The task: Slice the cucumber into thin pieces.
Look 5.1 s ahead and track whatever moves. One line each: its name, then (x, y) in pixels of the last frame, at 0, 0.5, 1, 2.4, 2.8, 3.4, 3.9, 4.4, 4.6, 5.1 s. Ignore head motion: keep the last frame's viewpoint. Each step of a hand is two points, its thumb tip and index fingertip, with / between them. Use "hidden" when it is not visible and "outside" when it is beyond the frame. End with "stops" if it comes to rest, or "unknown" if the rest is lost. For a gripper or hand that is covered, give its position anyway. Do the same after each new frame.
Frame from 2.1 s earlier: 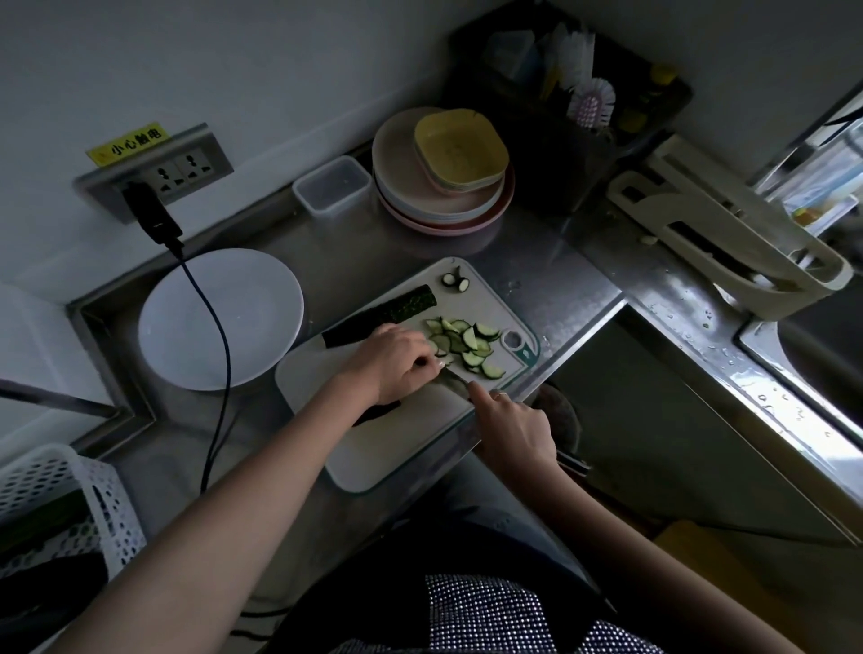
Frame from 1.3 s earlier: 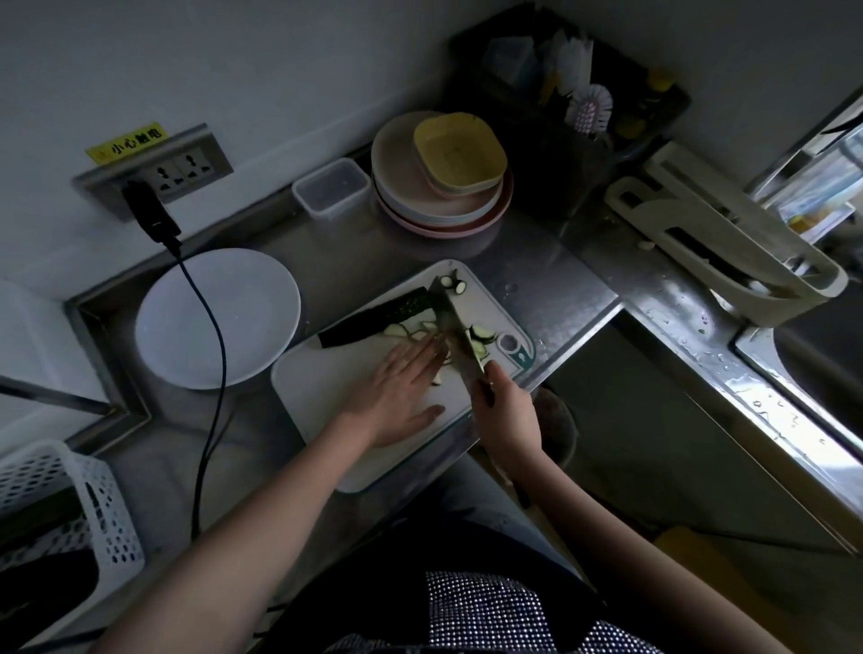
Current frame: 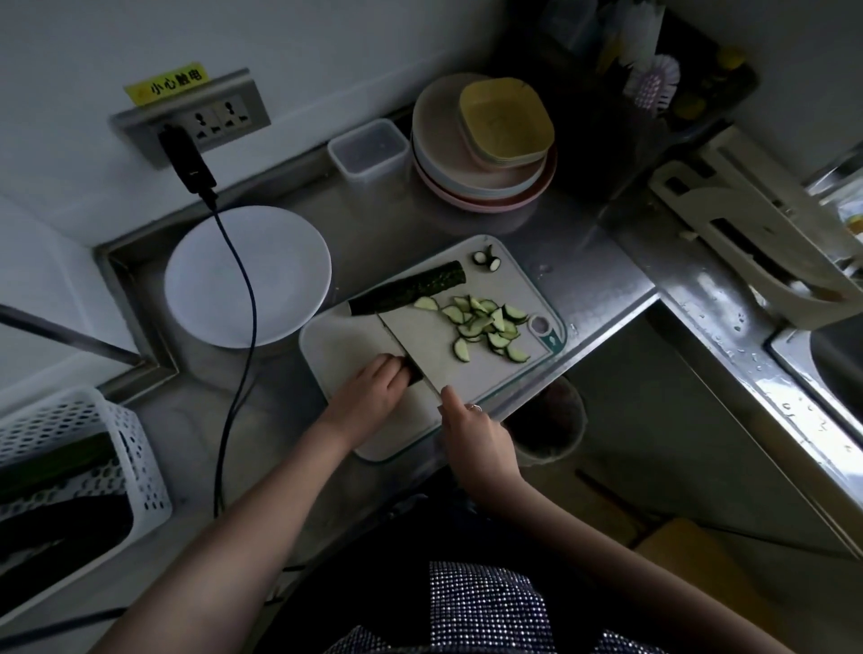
kitchen knife: (423, 375) (424, 380) (432, 372) (422, 370) (422, 371) (435, 360) (423, 373) (426, 377) (446, 368) (429, 377)
left hand: (397, 386)/(408, 365) (395, 384)/(408, 366) (399, 385)/(404, 369) (397, 381)/(400, 370) (394, 381)/(398, 371) (395, 386)/(401, 375) (391, 386)/(396, 376) stops
right hand: (443, 413)/(447, 405) (455, 426)/(445, 405) (448, 401)/(460, 405) (442, 400)/(450, 401) (441, 404)/(450, 401) (452, 393)/(462, 397) (442, 405)/(454, 407) (454, 414)/(456, 407) (462, 400)/(471, 404) (450, 408)/(461, 414)

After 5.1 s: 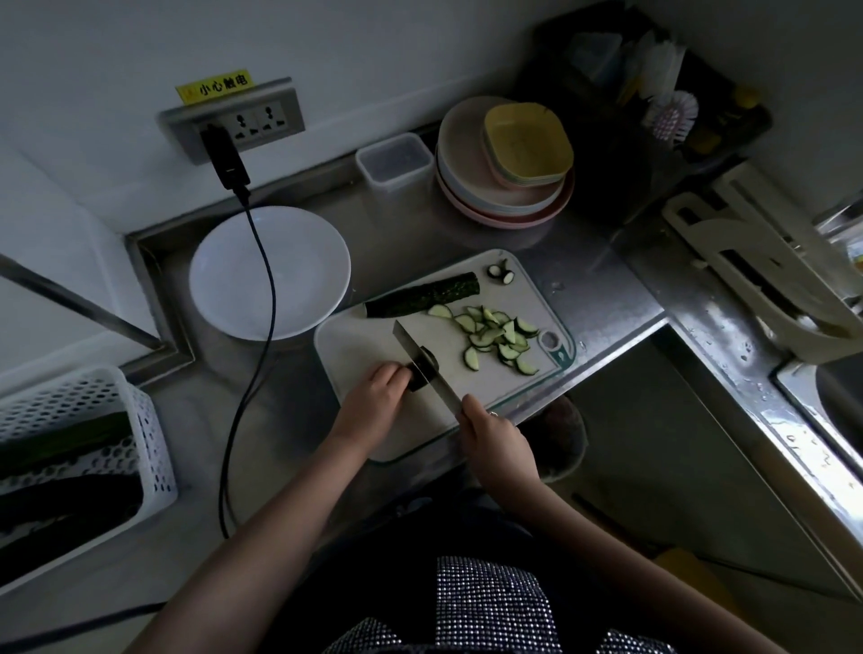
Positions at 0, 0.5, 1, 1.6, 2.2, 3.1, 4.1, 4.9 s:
kitchen knife: (440, 382) (436, 384) (434, 383) (456, 373) (438, 382) (432, 383) stops

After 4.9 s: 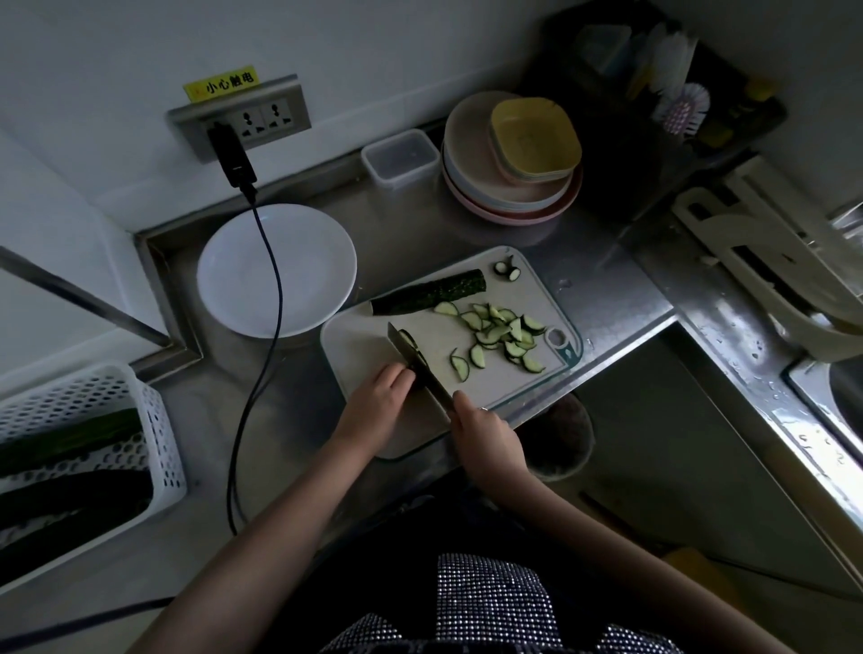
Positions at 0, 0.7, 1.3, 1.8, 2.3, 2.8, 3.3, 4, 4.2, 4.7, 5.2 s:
left hand: (393, 405)/(408, 382) (394, 399)/(403, 382) (403, 391)/(405, 386) (401, 393)/(403, 390) (391, 406)/(400, 387) (395, 397)/(396, 390) stops
right hand: (454, 412)/(462, 415) (445, 409)/(456, 415) (462, 413)/(467, 412) (442, 409)/(453, 416) (447, 421)/(451, 418) (441, 416)/(450, 419) (444, 421)/(449, 419) (436, 417)/(447, 421) (436, 417)/(446, 419) (459, 410)/(463, 412) (439, 418)/(448, 424)

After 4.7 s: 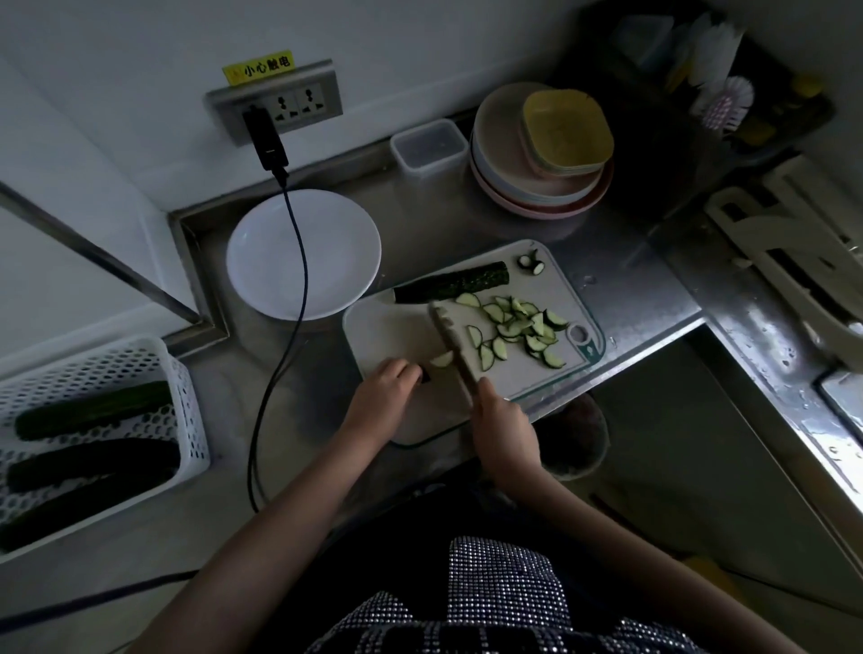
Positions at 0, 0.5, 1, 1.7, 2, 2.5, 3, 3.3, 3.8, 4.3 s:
kitchen knife: (461, 361) (439, 374) (434, 379) (486, 351) (487, 361) (511, 364) (510, 369) (511, 371) (507, 363) (522, 352)
left hand: (412, 387)/(412, 385) (403, 397)/(412, 383) (399, 401)/(411, 380) (428, 377)/(432, 364) (486, 371)/(492, 329) (508, 349)/(485, 329) (490, 337)/(465, 335) (494, 335)/(472, 346) (461, 339)/(470, 302) (463, 374)/(462, 350)
right hand: (477, 401)/(482, 403) (457, 407)/(466, 414) (461, 417)/(464, 413) (497, 383)/(506, 395) (498, 383)/(509, 393) (527, 383)/(530, 378) (532, 388)/(536, 378) (528, 388)/(532, 378) (523, 392)/(534, 407) (530, 378)/(528, 389)

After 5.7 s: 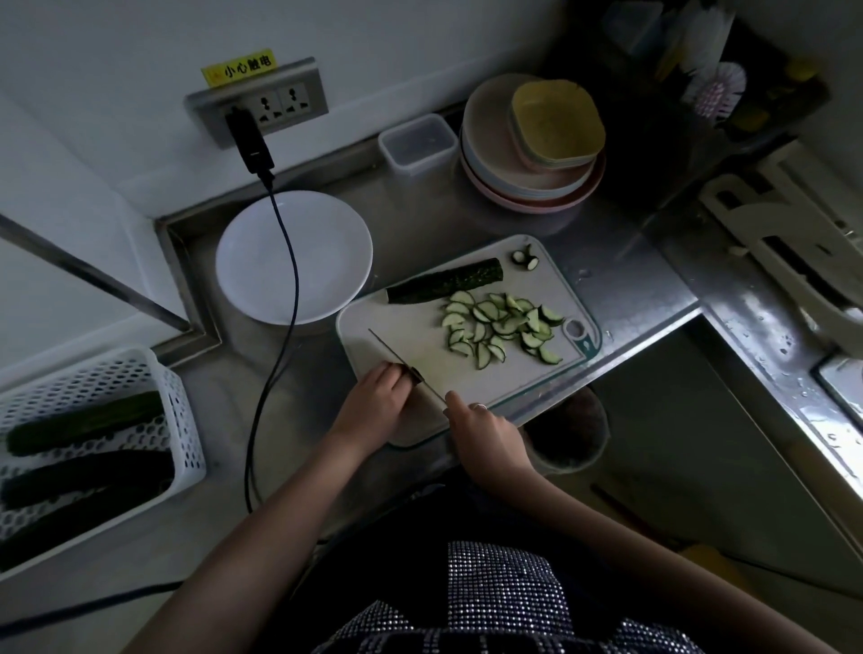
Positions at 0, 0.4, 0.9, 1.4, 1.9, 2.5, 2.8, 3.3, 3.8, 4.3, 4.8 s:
kitchen knife: (423, 382) (421, 385) (430, 375) (421, 386) (482, 355) (519, 363) (544, 358) (503, 366) (501, 342) (517, 337) (556, 326)
long cucumber half: (445, 282) (445, 282) (445, 282) (445, 282) (445, 282) (445, 282) (445, 282) (445, 282) (445, 282) (453, 279) (424, 302)
pile of cucumber slices: (499, 326) (499, 326) (499, 326) (499, 326) (499, 326) (499, 326) (499, 326) (499, 326) (517, 316) (509, 322) (509, 322)
left hand: (397, 397)/(404, 388) (400, 403)/(404, 387) (399, 403)/(403, 390) (399, 401)/(399, 391) (418, 395)/(412, 386) (462, 337)/(459, 334) (534, 362)/(520, 349) (447, 322)/(437, 306) (384, 385)/(385, 364) (429, 291)/(427, 249) (402, 350)/(398, 312)
right hand: (448, 417)/(452, 408) (459, 421)/(452, 403) (448, 407)/(460, 410) (454, 424)/(454, 419) (493, 385)/(499, 377) (542, 381)/(540, 355) (567, 369)/(562, 346) (533, 386)/(535, 385) (522, 367)/(530, 369) (546, 367)/(551, 369) (574, 369)/(571, 369)

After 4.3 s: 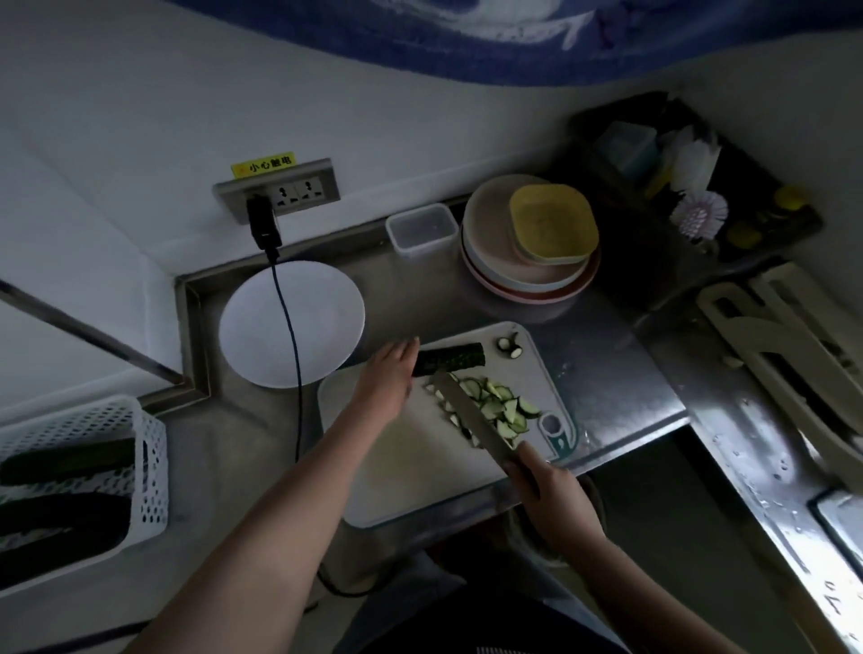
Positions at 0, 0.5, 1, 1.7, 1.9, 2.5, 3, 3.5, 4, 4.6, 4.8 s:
kitchen knife: (484, 430) (522, 425) (445, 425) (438, 427) (433, 427) (424, 427) (427, 426) (433, 427) (431, 420) (424, 427) (425, 427)
long cucumber half: (434, 360) (404, 379) (378, 450) (368, 457) (371, 456) (380, 447) (379, 447) (378, 449) (376, 453) (374, 457) (371, 459)
left hand: (411, 369)/(414, 328) (377, 424)/(377, 386) (368, 493)/(359, 462) (306, 450)/(318, 426) (393, 476)/(401, 439) (396, 458)/(415, 430) (392, 462)/(417, 424) (397, 448)/(416, 425) (399, 459)/(416, 426) (390, 473)/(408, 434) (397, 456)/(412, 432)
right hand: (509, 466)/(513, 468) (536, 472)/(531, 474) (466, 460)/(471, 468) (456, 461)/(461, 470) (449, 463)/(456, 474) (440, 467)/(446, 458) (444, 462)/(449, 453) (457, 465)/(457, 456) (447, 449)/(457, 456) (452, 466)/(450, 458) (453, 465)/(450, 457)

